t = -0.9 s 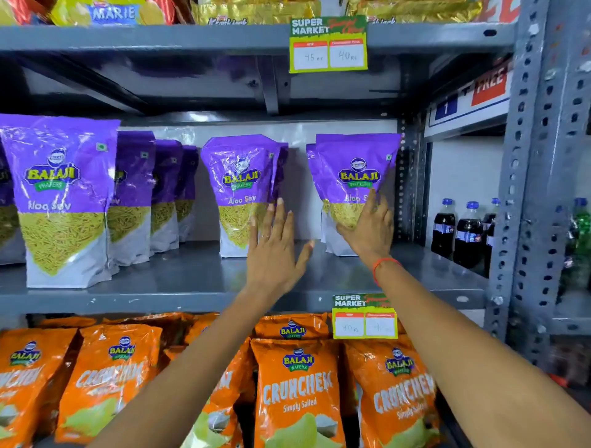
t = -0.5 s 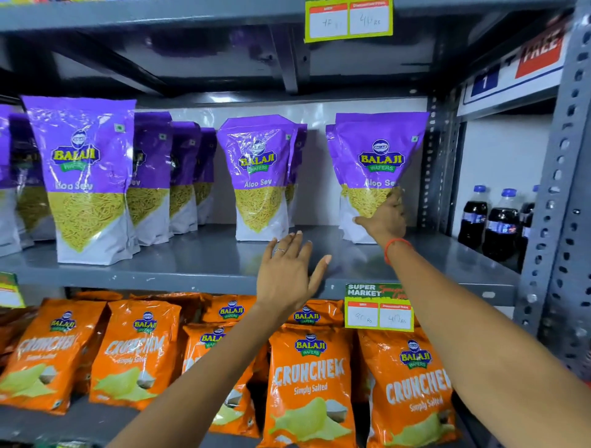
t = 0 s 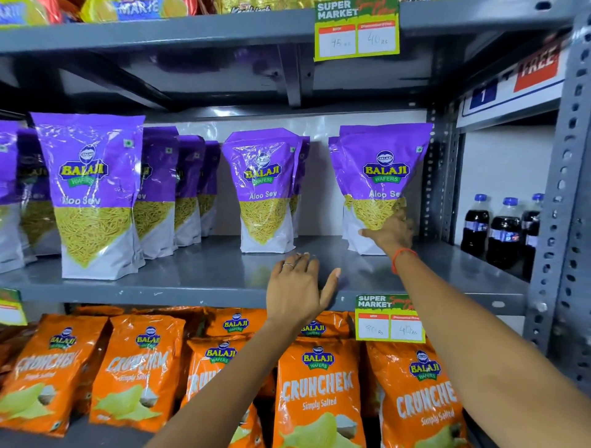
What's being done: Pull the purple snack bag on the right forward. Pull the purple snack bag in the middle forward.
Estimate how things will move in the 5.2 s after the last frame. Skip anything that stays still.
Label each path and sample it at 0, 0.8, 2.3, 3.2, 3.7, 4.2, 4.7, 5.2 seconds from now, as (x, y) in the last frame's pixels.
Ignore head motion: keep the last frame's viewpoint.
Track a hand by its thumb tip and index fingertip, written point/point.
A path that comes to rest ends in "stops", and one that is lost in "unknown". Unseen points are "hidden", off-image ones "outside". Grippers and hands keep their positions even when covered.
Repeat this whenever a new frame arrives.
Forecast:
purple Balaji Aloo Sev bag: (381, 188) (392, 187) (424, 189) (407, 188) (410, 187) stops
left hand: (334, 272)/(311, 271) (332, 279)/(309, 265) (333, 273)/(307, 263) (329, 277)/(305, 261) (321, 273)/(295, 257) (223, 268)/(209, 253) (214, 271)/(207, 257) (214, 271)/(206, 256)
right hand: (358, 233)/(405, 212) (365, 242)/(423, 217) (382, 261)/(460, 236) (379, 248)/(446, 223) (381, 231)/(442, 205) (257, 226)/(282, 201) (242, 227)/(289, 204) (243, 232)/(280, 216)

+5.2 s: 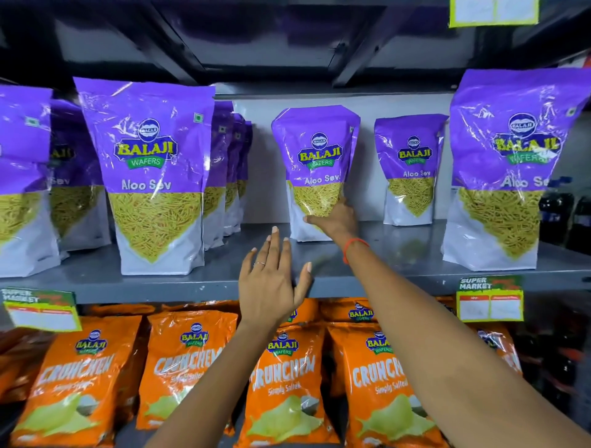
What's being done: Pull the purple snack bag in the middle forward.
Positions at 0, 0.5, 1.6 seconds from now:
purple Balaji Aloo Sev bag: (318, 173) (326, 173) (337, 175)
right hand: (304, 218)/(337, 201) (309, 230)/(352, 212) (317, 241)/(378, 212)

